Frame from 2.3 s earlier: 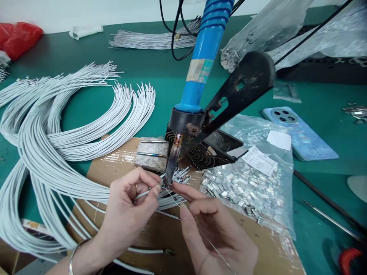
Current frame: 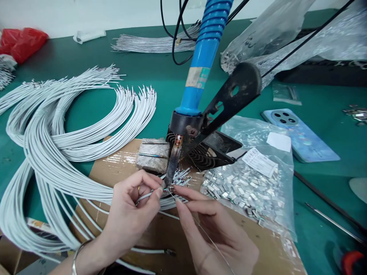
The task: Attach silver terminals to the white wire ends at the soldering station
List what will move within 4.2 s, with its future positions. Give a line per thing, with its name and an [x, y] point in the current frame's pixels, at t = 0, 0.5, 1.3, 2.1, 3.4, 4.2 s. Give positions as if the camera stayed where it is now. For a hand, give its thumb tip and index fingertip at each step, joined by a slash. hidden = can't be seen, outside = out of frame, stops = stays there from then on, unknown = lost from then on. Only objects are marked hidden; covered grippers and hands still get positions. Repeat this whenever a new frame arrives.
thin solder wire: [209, 239] [207, 239] [207, 238] [206, 240] outside hidden
white cable: [143, 197] [143, 197] [145, 197] [145, 198] [128, 271] outside
small silver terminal: [167, 190] [167, 189] [167, 189] [167, 190] [164, 262] hidden
brown cardboard sheet: [171, 227] [171, 227] [171, 227] [171, 227] [171, 227] [165, 233]
left hand: [163, 188]/[161, 195] [166, 192]/[160, 196] [164, 191]/[161, 196] [164, 193]/[160, 198] [154, 258]/[153, 268] [91, 231]/[87, 213]
right hand: [178, 200]/[180, 213] [178, 201]/[178, 213] [178, 201]/[180, 213] [177, 203]/[179, 216] [172, 250]/[170, 274] [311, 251]/[244, 220]

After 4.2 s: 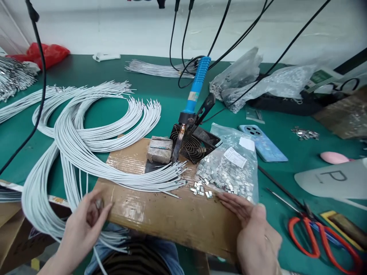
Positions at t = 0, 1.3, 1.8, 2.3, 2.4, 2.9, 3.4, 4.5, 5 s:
thin solder wire: hidden [257, 236] [205, 225] [198, 230] [198, 230] [194, 225] [200, 231] [187, 237] [202, 229]
white cable: hidden [115, 214] [113, 204] [113, 204] [113, 204] [114, 202] [113, 204] [115, 200] [115, 197]
small silver terminal: hidden [208, 199] [179, 204] [167, 204] [167, 205] [168, 208] [167, 211] [168, 203] [170, 204]
left hand: [108, 204]/[105, 191] [162, 242]/[159, 248] [167, 195]/[157, 207] [166, 198]/[156, 214] [166, 199]/[156, 213] [167, 204]/[155, 213] [165, 206]/[155, 216] [166, 198]/[164, 210] [165, 201]/[163, 208]
right hand: [263, 202]/[227, 198] [212, 196]/[215, 201] [179, 204]/[175, 206] [168, 208]/[164, 203] [168, 208]/[163, 201] [167, 208]/[162, 207] [170, 212]/[163, 219] [171, 211]/[165, 205] [172, 205]/[168, 198]

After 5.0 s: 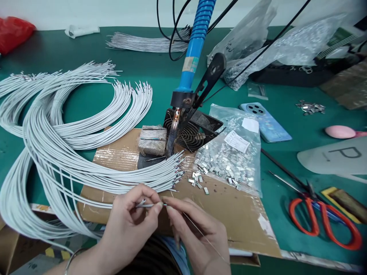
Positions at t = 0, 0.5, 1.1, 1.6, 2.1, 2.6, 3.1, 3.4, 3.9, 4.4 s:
thin solder wire: [202, 234] [204, 225] [199, 225] [196, 231] [206, 216] [204, 221] [205, 221] [193, 197] [201, 212] [203, 199]
white cable: [100, 205] [102, 204] [104, 203] [104, 203] [105, 201] [107, 199] [107, 199] [107, 199] [104, 193] [108, 185]
small silver terminal: [165, 205] [166, 203] [165, 200] [164, 201] [167, 199] [168, 198] [168, 199] [168, 196] [164, 179] [164, 168]
left hand: [160, 201]/[158, 209] [159, 201]/[159, 209] [159, 201]/[159, 208] [162, 192]/[155, 205] [160, 197]/[158, 204] [164, 201]/[163, 205] [164, 201]/[164, 207] [160, 194]/[161, 202] [154, 179]/[154, 184] [155, 171]/[157, 175]
right hand: [167, 205]/[161, 199] [173, 200]/[168, 207] [164, 199]/[158, 202] [167, 205]/[161, 204] [177, 190]/[173, 194] [170, 192]/[166, 189] [170, 194]/[166, 190] [193, 193]/[176, 181] [180, 187]/[181, 200] [180, 176]/[182, 190]

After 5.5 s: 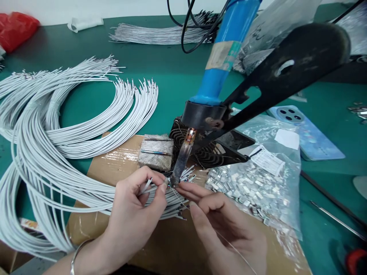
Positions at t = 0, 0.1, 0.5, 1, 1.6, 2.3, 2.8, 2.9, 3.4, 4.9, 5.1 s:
thin solder wire: [234, 247] [235, 248] [237, 249] [237, 250] [237, 251] [235, 251] [235, 250] [235, 251] [235, 251] [226, 242] [227, 242]

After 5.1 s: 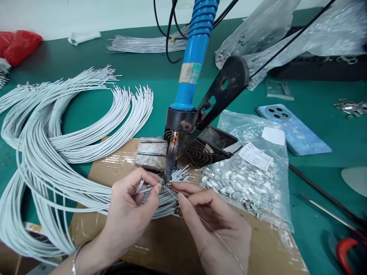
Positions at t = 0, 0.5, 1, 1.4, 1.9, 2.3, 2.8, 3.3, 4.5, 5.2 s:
thin solder wire: [214, 232] [213, 230] [212, 230] [211, 230] [212, 233] [211, 232] [211, 233] [285, 253] outside outside
white cable: [97, 209] [96, 208] [95, 209] [94, 209] [94, 211] [96, 210] [95, 211] [95, 233] [69, 259] [69, 259]
small silver terminal: [166, 184] [167, 185] [167, 185] [166, 186] [166, 186] [166, 186] [166, 187] [172, 225] hidden [169, 231]
left hand: [160, 186]/[159, 191] [159, 188]/[160, 193] [159, 186]/[162, 191] [160, 187]/[162, 192] [158, 186]/[160, 192] [160, 186]/[161, 192] [160, 189]/[161, 195] [161, 220]/[159, 235] [149, 231]/[144, 249] [154, 238]/[145, 253]
right hand: [178, 192]/[183, 210] [178, 192]/[182, 209] [177, 194]/[181, 211] [176, 193]/[180, 208] [177, 195]/[180, 209] [177, 196]/[180, 211] [176, 198]/[178, 213] [298, 232]/[240, 219] [163, 240]/[158, 237] [160, 248]/[151, 243]

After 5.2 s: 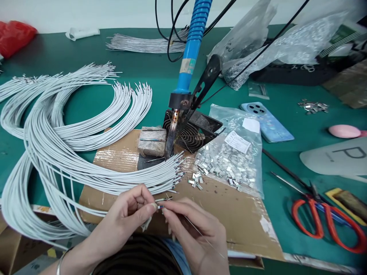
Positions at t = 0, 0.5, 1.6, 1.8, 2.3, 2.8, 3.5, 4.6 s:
thin solder wire: [196, 228] [198, 242] [204, 230] [204, 229] [192, 238] [210, 238] [210, 234] [207, 218]
white cable: [99, 215] [95, 214] [100, 210] [100, 210] [99, 211] [100, 209] stops
small silver terminal: [160, 207] [162, 223] [165, 204] [166, 205] [163, 203] [166, 202] [166, 201] [169, 197]
left hand: [158, 199]/[150, 214] [162, 218]/[153, 228] [155, 202]/[155, 212] [155, 204]/[157, 212] [163, 195]/[157, 206] [163, 197]/[158, 207] [164, 195]/[159, 206] [160, 192]/[157, 201]
right hand: [162, 209]/[156, 204] [169, 223]/[159, 226] [165, 205]/[163, 210] [164, 205]/[165, 213] [167, 210]/[161, 208] [175, 206]/[166, 203] [178, 203]/[172, 194] [174, 193]/[171, 192]

